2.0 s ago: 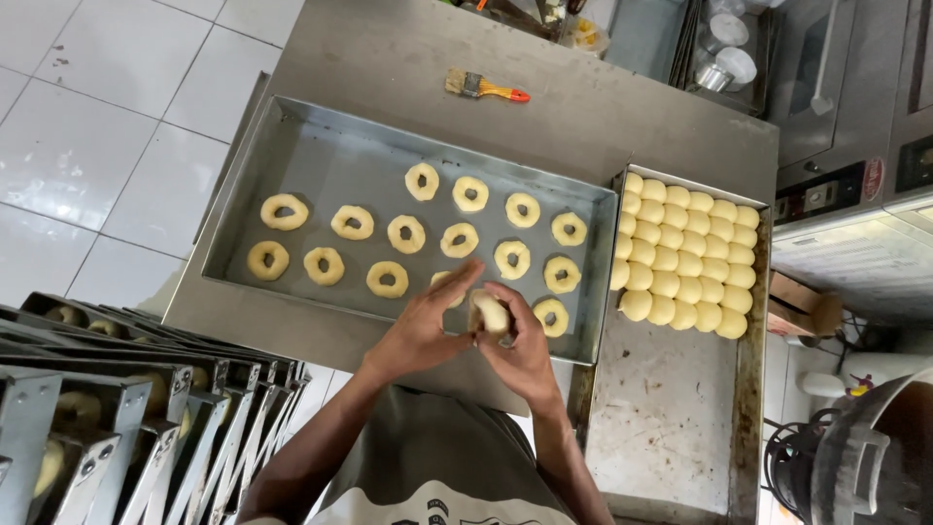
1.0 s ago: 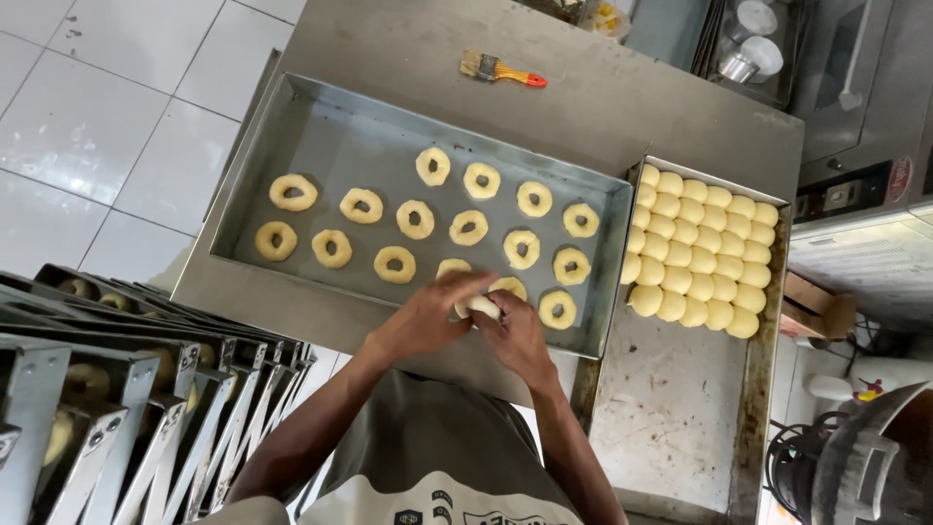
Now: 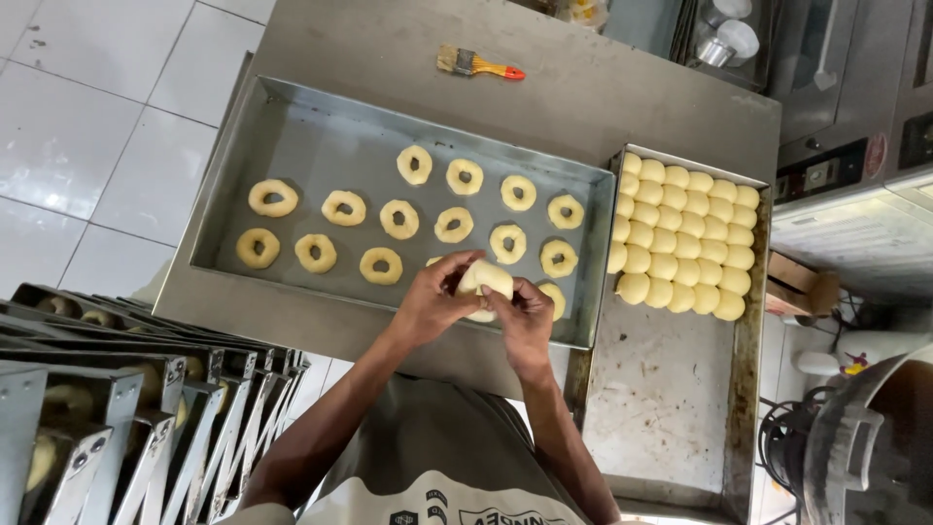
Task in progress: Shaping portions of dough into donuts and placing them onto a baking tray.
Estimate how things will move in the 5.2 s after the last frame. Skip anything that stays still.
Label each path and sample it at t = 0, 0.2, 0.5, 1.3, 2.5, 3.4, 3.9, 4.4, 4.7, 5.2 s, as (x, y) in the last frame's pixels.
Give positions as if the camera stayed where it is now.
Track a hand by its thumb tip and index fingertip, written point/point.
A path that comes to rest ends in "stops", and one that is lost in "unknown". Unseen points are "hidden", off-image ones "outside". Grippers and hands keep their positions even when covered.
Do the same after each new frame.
pale yellow donut dough piece: (485, 283) (480, 288) (457, 300) (447, 275) (387, 157) (353, 169) stops
pale yellow donut dough piece: (633, 287) (633, 287) (633, 287) (633, 287) (633, 287) (626, 331) (582, 359) (520, 337) (506, 343) (502, 330)
left hand: (482, 298)/(484, 263) (479, 299)/(480, 284) (459, 315)/(456, 294) (446, 277)/(450, 265) (391, 171)/(381, 137) (465, 301)/(469, 274) (518, 357)/(528, 325) (522, 355)/(513, 301) (513, 352)/(514, 326) (509, 344)/(505, 315)
right hand: (491, 289)/(492, 283) (484, 301)/(493, 279) (468, 307)/(474, 302) (484, 295)/(483, 278) (654, 335)/(657, 324) (625, 332)/(636, 328) (578, 374)/(595, 351) (522, 348)/(531, 329) (501, 357)/(514, 317) (507, 347)/(519, 318)

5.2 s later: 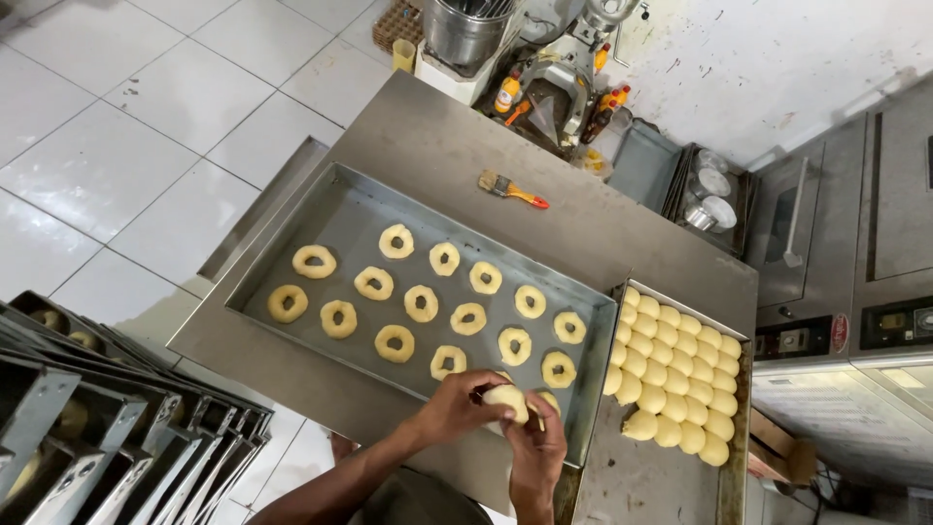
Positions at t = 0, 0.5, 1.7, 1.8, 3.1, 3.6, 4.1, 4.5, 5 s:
pale yellow donut dough piece: (504, 403) (504, 406) (501, 394) (495, 389) (505, 369) (496, 366) (489, 375) (481, 374) (472, 378)
left hand: (512, 416)/(510, 388) (497, 416)/(505, 359) (495, 409)/(502, 402) (487, 399)/(499, 392) (489, 394)/(510, 336) (484, 385)/(493, 339) (469, 383)/(477, 368) (466, 391)/(487, 354) (465, 389)/(475, 360)
right hand: (505, 421)/(521, 395) (499, 419)/(532, 383) (506, 405)/(519, 366) (503, 407)/(513, 366) (494, 394)/(502, 361) (484, 392)/(495, 350) (490, 394)/(494, 366) (472, 385)/(473, 376) (466, 397)/(474, 357)

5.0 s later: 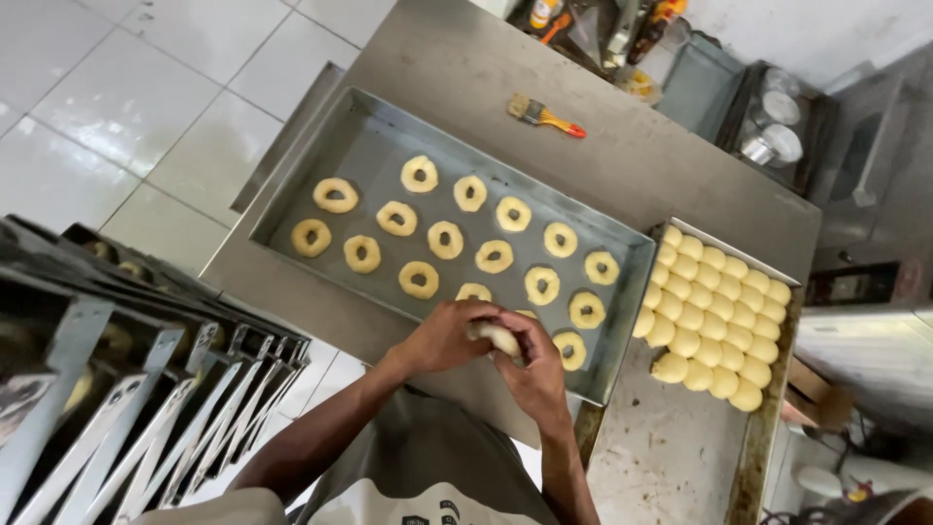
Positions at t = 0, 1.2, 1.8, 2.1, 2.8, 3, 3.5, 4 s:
pale yellow donut dough piece: (499, 338) (462, 324) (387, 143) (396, 146) (360, 141) stops
large blue-gray metal baking tray: (456, 244) (456, 244) (456, 244) (456, 244) (468, 240) (470, 243) (435, 239) (449, 274)
left hand: (491, 345)/(502, 317) (463, 333)/(471, 308) (391, 152)/(390, 146) (395, 144)/(400, 133) (362, 235)/(337, 194) (333, 271)/(304, 244) (374, 295)/(357, 295) (359, 305)/(345, 306)
right hand: (492, 352)/(501, 313) (474, 326)/(483, 297) (515, 343)/(534, 318) (535, 354)/(552, 337) (615, 355)/(622, 351) (622, 352)/(631, 349) (584, 341)/(607, 329) (597, 357)/(617, 357)

